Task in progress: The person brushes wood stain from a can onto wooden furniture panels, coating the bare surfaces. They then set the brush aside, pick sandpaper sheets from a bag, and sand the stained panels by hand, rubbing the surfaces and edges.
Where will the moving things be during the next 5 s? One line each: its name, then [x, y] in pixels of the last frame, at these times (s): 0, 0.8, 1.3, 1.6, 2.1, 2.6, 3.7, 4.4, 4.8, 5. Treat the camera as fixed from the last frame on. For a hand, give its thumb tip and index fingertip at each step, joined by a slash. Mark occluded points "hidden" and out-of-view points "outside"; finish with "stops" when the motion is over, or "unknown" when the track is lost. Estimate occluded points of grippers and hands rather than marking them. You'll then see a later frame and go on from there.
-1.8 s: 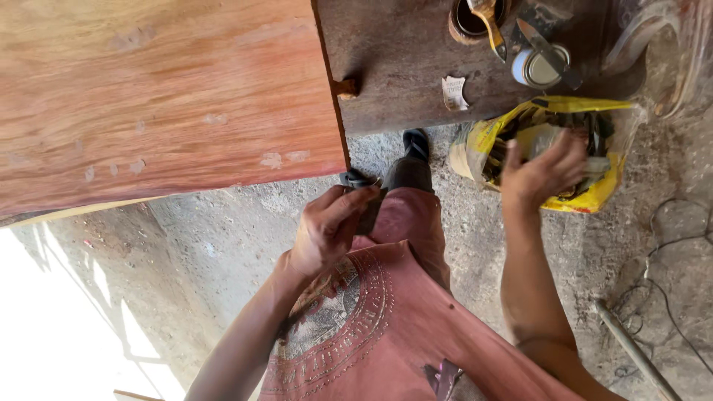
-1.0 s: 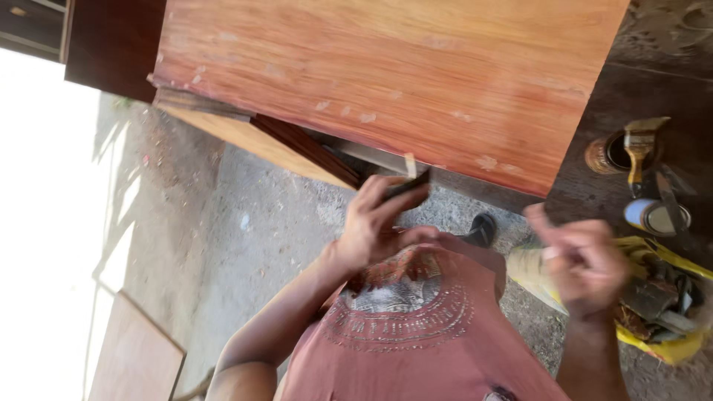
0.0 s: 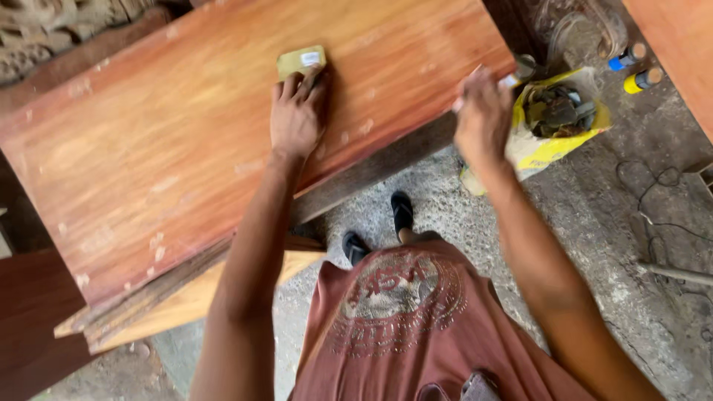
pink sandpaper piece with pale backing: [468, 89] [450, 84] [480, 77] [459, 97] [468, 85] [480, 76] [399, 126] [407, 84] [451, 58] [427, 72]
left hand: [311, 101]/[315, 74] [326, 98]/[313, 72] stops
right hand: [482, 83]/[477, 82] [464, 89]/[452, 89] [461, 90]/[456, 95] [468, 95]/[458, 95] [474, 87]/[469, 101] [473, 83]/[467, 96] [419, 120]/[417, 127] [419, 88]/[415, 98] [438, 77]/[433, 82] [434, 71]/[421, 83]

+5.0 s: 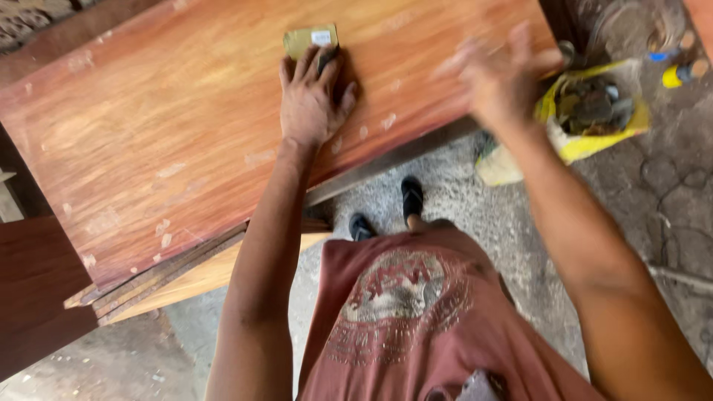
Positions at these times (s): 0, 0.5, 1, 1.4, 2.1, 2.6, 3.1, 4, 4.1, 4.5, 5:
pink sandpaper piece with pale backing: [463, 58] [430, 71] [550, 21] [537, 4] outside [457, 8] outside [377, 117] [396, 124] [339, 172] [358, 128]
olive sandpaper sheet with white label: [311, 41] [311, 41] [286, 34] [287, 40] [287, 42] [287, 42] [287, 42] [280, 43] [278, 46] [278, 46] [269, 63]
folded olive and black sandpaper piece: [326, 58] [326, 58] [303, 53] [305, 50] [310, 52] [310, 52] [310, 52] [304, 59] [297, 71] [297, 71] [284, 86]
left hand: [350, 86]/[337, 54] [351, 87]/[337, 56] [339, 74]/[313, 38] [344, 73]/[315, 37] [348, 79]/[317, 42] [344, 77]/[318, 42] [345, 81]/[319, 45] [339, 91]/[327, 60] [360, 142]/[329, 108] [349, 176]/[349, 160] [375, 154]/[369, 125]
right hand: [472, 57]/[456, 70] [455, 67]/[439, 78] [491, 47]/[483, 54] [492, 9]/[492, 15] [493, 3]/[481, 15] outside outside [374, 119]/[376, 120] [386, 129]/[400, 120] [346, 184]/[349, 169] [290, 113]/[259, 80]

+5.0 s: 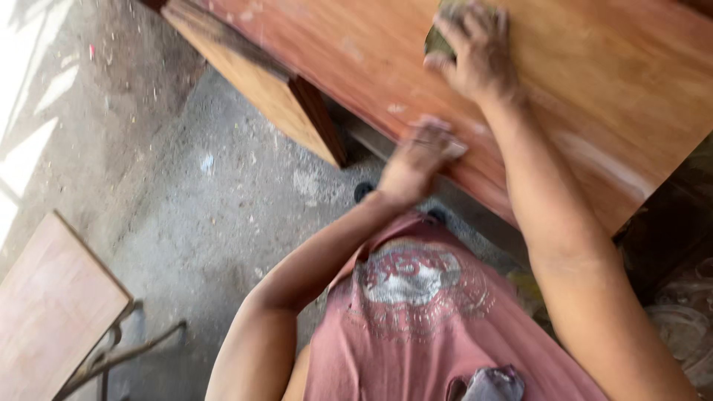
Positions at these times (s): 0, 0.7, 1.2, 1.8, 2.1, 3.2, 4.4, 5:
pink sandpaper piece with pale backing: [443, 136] [272, 60] [247, 9] [311, 51] [349, 55] [480, 245] [579, 371] [588, 292]
olive sandpaper sheet with white label: [455, 16] outside outside outside outside [514, 34] stops
folded olive and black sandpaper piece: [441, 42] outside outside outside outside [471, 61] stops
left hand: [428, 165]/[450, 144] [275, 67]/[280, 51] [281, 48]/[288, 38] [311, 72]/[315, 48] [345, 79]/[363, 51] [467, 245]/[471, 240] [572, 380]/[606, 352] [580, 286]/[581, 276]
right hand: [422, 65]/[436, 19] [450, 5]/[456, 1] outside outside outside [477, 265]/[484, 262] [584, 379]/[576, 375] [616, 316]/[618, 313]

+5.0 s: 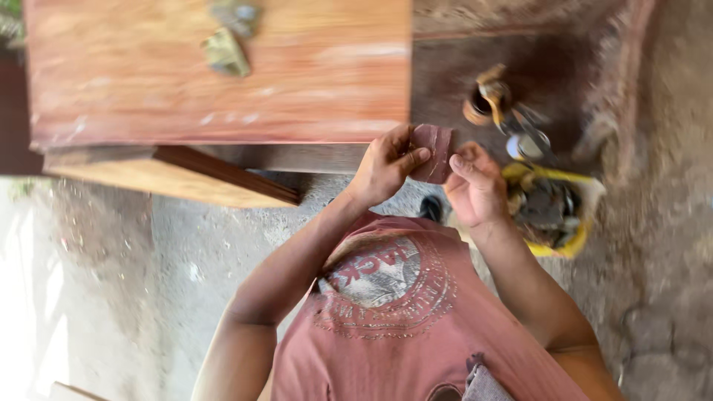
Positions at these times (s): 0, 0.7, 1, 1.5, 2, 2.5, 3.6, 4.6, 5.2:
pink sandpaper piece with pale backing: [431, 153] [202, 161] [139, 111] [173, 104] [214, 114] [205, 88] [110, 100] [115, 101] [101, 102]
left hand: [424, 153]/[423, 145] [197, 165]/[194, 164] [104, 141]/[104, 143] [68, 105]/[69, 101] [84, 102]/[86, 97] [66, 84]/[66, 80] [77, 95]/[62, 89] [66, 93]/[75, 91] [56, 94]/[78, 92]
right hand: [458, 155]/[460, 152] [190, 151]/[201, 149] [140, 120]/[130, 110] [181, 130]/[164, 117] [213, 142]/[203, 121] [208, 113]/[195, 93] [122, 118]/[110, 111] [131, 118]/[112, 111] [122, 119]/[101, 110]

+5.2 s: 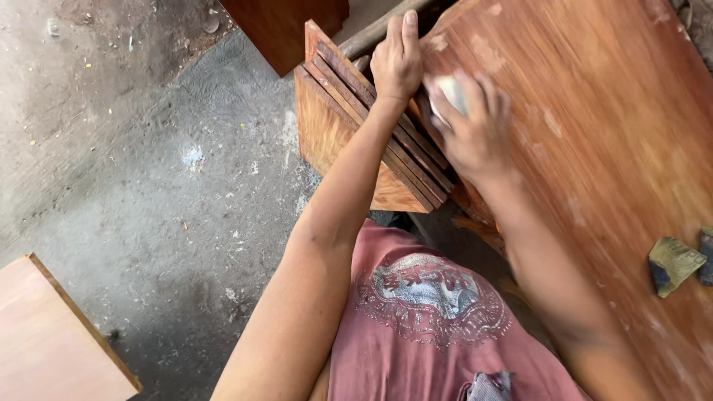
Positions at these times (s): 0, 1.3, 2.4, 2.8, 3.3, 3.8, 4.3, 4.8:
pink sandpaper piece with pale backing: [448, 96] [443, 49] [490, 74] [461, 53] [463, 60] [446, 36] [475, 76] [447, 45]
left hand: [408, 13]/[410, 20] [409, 15]/[408, 27] [411, 32]/[412, 22] [411, 33]/[412, 23] [414, 31]/[414, 19] [417, 26]/[420, 18] [416, 27]/[418, 20] [412, 26]/[416, 22]
right hand: [440, 128]/[440, 104] [438, 83]/[437, 63] [476, 68]/[479, 47] [439, 71]/[448, 51] [444, 76]/[442, 54] [444, 58]/[439, 38] [449, 69]/[450, 49] [432, 58]/[437, 41]

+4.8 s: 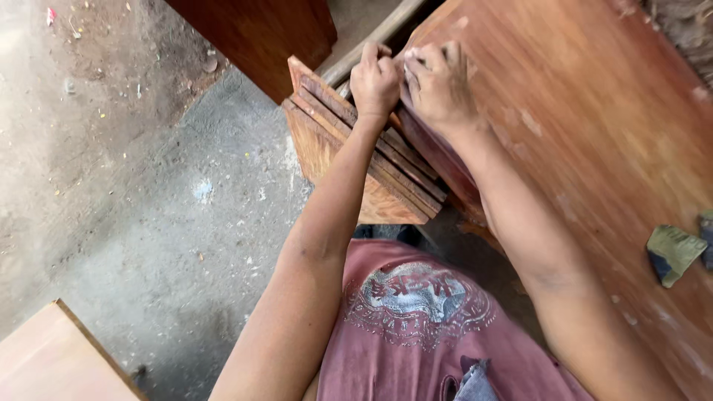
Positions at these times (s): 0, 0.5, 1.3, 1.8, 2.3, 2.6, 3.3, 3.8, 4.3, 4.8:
pink sandpaper piece with pale backing: [417, 62] [441, 83] [415, 53] [424, 67] [429, 78] [431, 88] [455, 127] [474, 144] [469, 133] [482, 138]
right hand: [404, 76]/[406, 60] [411, 79]/[411, 68] [422, 67]/[416, 61] [415, 73]/[409, 65] [414, 85]/[407, 74] [426, 103]/[419, 89] [448, 151]/[444, 137] [462, 150]/[460, 138] [452, 143]/[449, 130] [476, 146]/[472, 133]

